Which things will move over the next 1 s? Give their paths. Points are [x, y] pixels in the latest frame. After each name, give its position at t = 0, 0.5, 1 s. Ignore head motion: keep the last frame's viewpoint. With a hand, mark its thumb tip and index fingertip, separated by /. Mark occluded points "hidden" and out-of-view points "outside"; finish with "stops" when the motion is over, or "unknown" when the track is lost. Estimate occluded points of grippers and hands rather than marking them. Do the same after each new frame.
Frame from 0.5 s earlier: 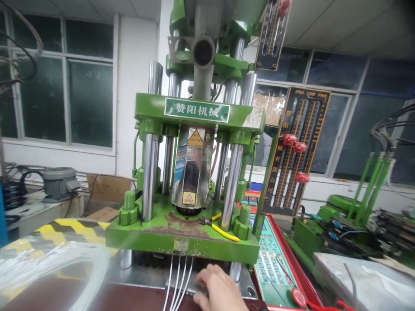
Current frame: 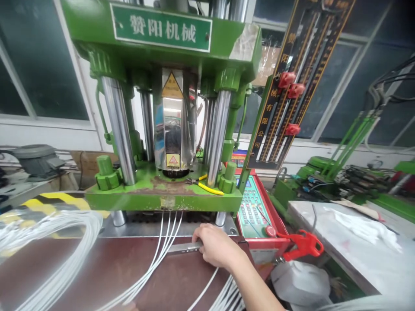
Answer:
bundle of white cables: [228, 298] [228, 298] outside
right hand: [204, 249]/[194, 243] [179, 253]/[177, 254] [165, 276]/[164, 280]

